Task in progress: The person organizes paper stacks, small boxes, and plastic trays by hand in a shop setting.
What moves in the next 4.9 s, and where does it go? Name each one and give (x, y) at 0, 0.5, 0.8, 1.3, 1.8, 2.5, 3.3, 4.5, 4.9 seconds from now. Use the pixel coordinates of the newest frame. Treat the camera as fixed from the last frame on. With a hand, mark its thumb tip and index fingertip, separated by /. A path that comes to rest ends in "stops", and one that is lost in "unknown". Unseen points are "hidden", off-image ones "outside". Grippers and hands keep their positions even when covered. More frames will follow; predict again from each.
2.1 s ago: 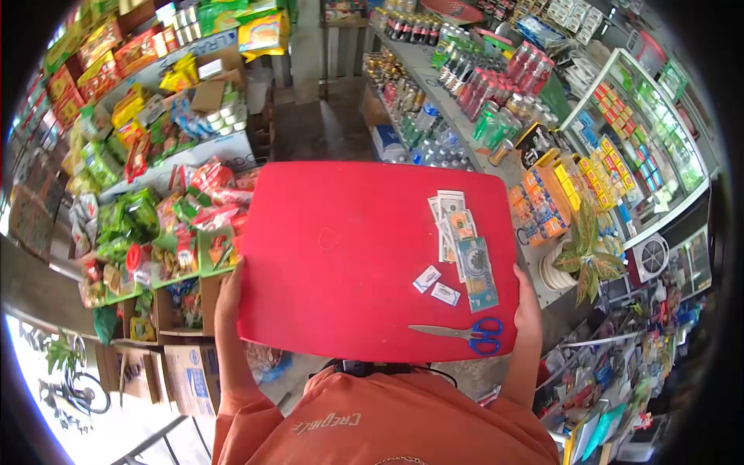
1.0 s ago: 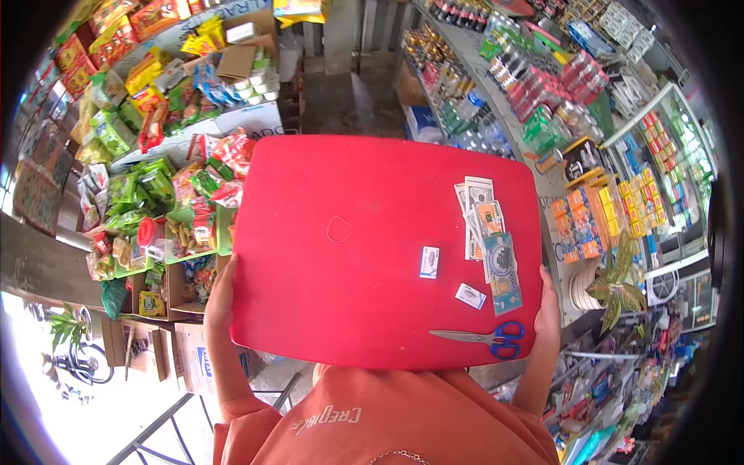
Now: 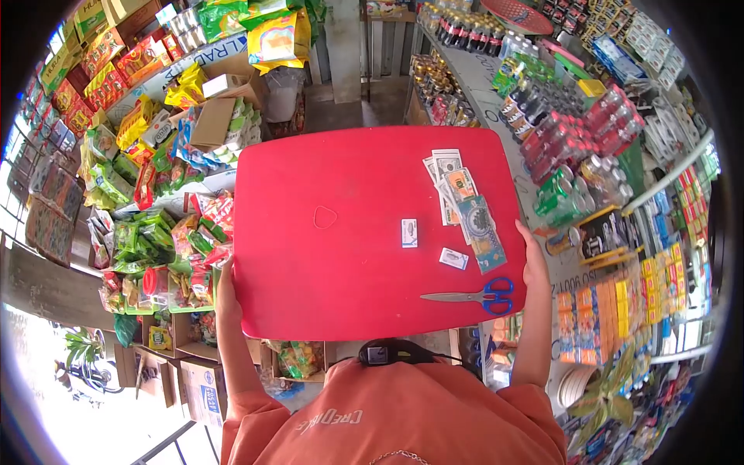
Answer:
red plastic table: (378, 232) (384, 153) (382, 115) (375, 83) (373, 71) (367, 72) (370, 97) (370, 104) (381, 104)
left hand: (229, 260)/(242, 258) (251, 185)/(264, 187) (265, 140)/(274, 145) (279, 102)/(285, 116) (291, 90)/(293, 104) (289, 95)/(289, 105) (300, 114)/(304, 124) (310, 123)/(305, 133) (323, 133)/(312, 135)
right hand: (520, 224)/(511, 222) (501, 148)/(491, 155) (485, 116)/(479, 125) (462, 87)/(459, 95) (445, 79)/(443, 85) (434, 76)/(432, 83) (427, 101)/(429, 109) (422, 111)/(428, 118) (423, 118)/(431, 120)

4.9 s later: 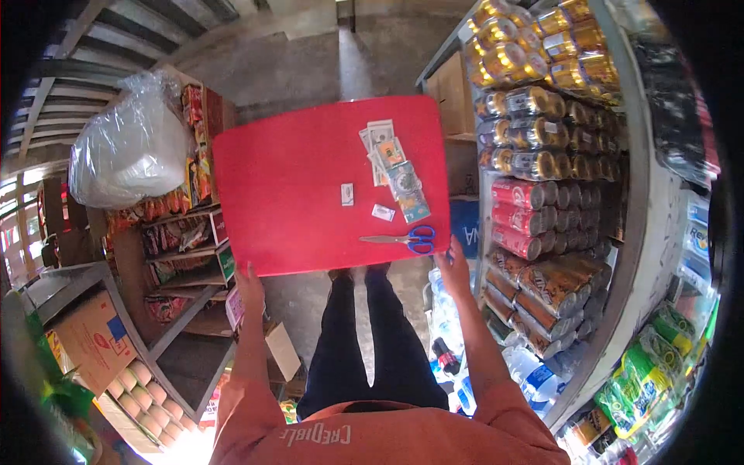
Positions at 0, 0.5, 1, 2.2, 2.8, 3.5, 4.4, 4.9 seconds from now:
left hand: (252, 265)/(238, 259) (280, 313)/(281, 307) (329, 321)/(333, 315) outside outside outside outside outside
right hand: (438, 251)/(452, 236) (453, 322)/(459, 304) (456, 454)/(462, 442) outside outside outside outside outside

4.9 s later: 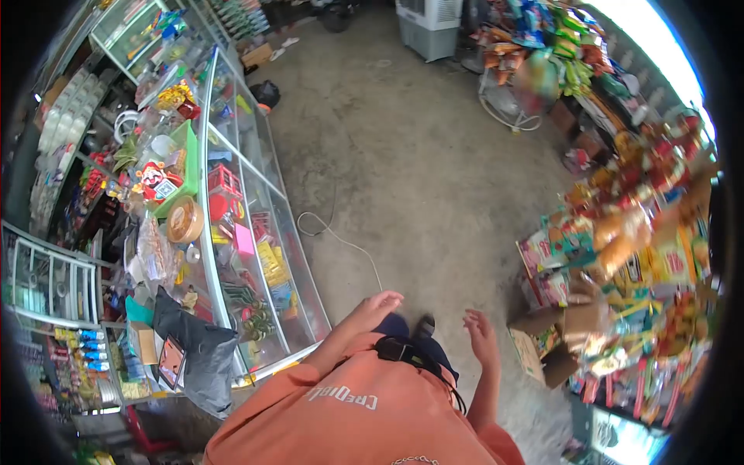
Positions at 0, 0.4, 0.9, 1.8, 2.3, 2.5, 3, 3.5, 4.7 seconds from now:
thin white electrical cord: (331, 230) (331, 230) (331, 230) (331, 230) (331, 230) (331, 230) (331, 230) (331, 230) (257, 20)
left hand: (397, 302)/(400, 299) (383, 154)/(386, 158) (366, 57)/(369, 59) (317, 10)/(318, 14) (306, 38)/(305, 38) (303, 30)/(302, 30) (273, 12)/(274, 14) (262, 3)/(263, 5) (254, 7)/(255, 8)
right hand: (468, 323)/(467, 314) (453, 147)/(452, 146) (411, 59)/(411, 62) (373, 21)/(373, 24) (337, 2)/(337, 4) outside outside outside (254, 18)/(255, 19)

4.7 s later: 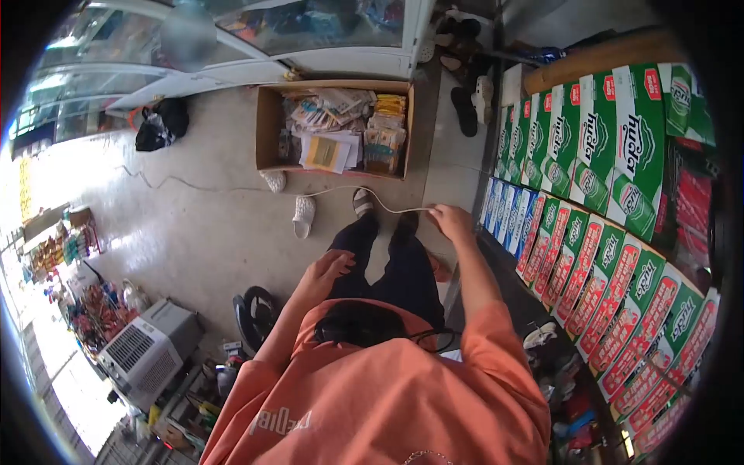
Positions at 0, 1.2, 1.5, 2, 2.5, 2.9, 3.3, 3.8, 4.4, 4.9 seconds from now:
thin white electrical cord: (384, 207) (329, 218) (173, 214) (191, 148) stops
left hand: (343, 257)/(350, 255) (279, 232)/(293, 224) (302, 209)/(317, 207) (500, 29)/(507, 35) unknown
right hand: (432, 211)/(438, 212) (437, 245)/(445, 232) (482, 235)/(485, 222) (613, 27)/(608, 17) unknown

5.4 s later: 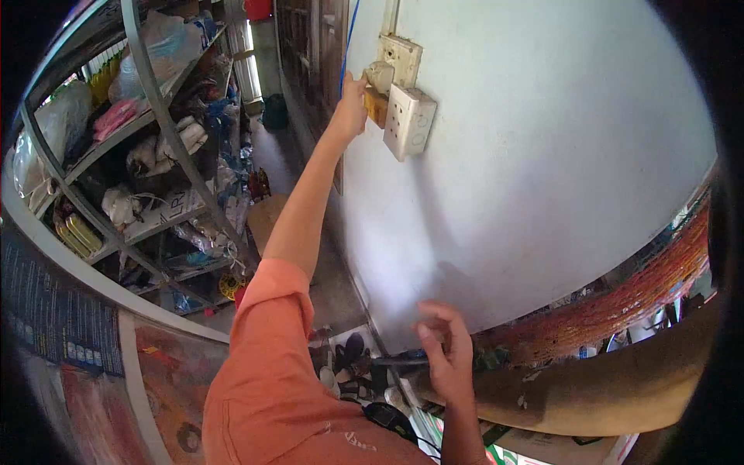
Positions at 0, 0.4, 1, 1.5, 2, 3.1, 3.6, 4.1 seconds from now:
left hand: (357, 80)/(361, 78) (388, 163)/(395, 124) outside outside outside unknown
right hand: (423, 330)/(424, 312) (449, 364)/(451, 349) unknown

